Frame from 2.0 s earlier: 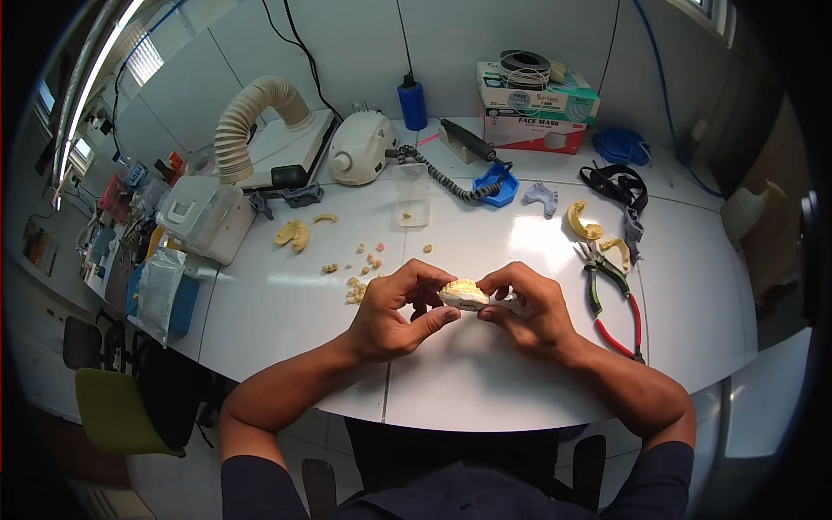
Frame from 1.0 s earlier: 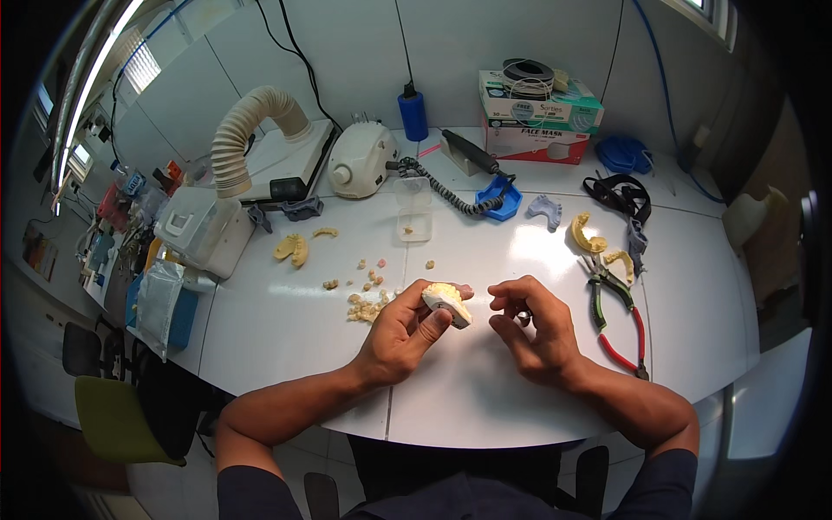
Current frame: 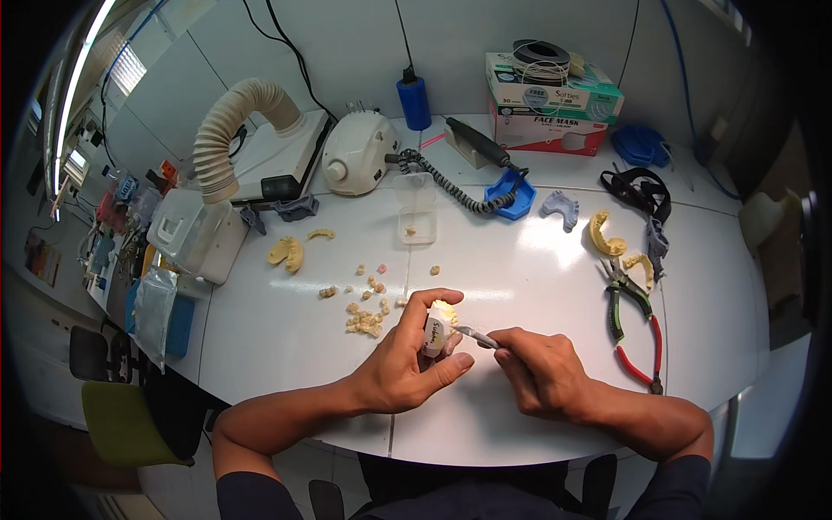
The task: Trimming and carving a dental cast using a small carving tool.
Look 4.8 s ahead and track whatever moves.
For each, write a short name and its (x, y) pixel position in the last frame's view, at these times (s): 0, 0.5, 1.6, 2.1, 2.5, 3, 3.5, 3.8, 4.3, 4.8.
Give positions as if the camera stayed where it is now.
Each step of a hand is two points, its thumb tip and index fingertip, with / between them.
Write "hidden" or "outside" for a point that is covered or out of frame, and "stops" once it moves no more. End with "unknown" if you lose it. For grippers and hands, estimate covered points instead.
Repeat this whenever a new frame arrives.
left hand: (464, 360)/(460, 299) (466, 354)/(461, 296) (464, 353)/(466, 300) (465, 348)/(466, 303) (467, 347)/(466, 312) (467, 347)/(463, 319) stops
right hand: (497, 356)/(491, 341) (488, 363)/(499, 356) stops

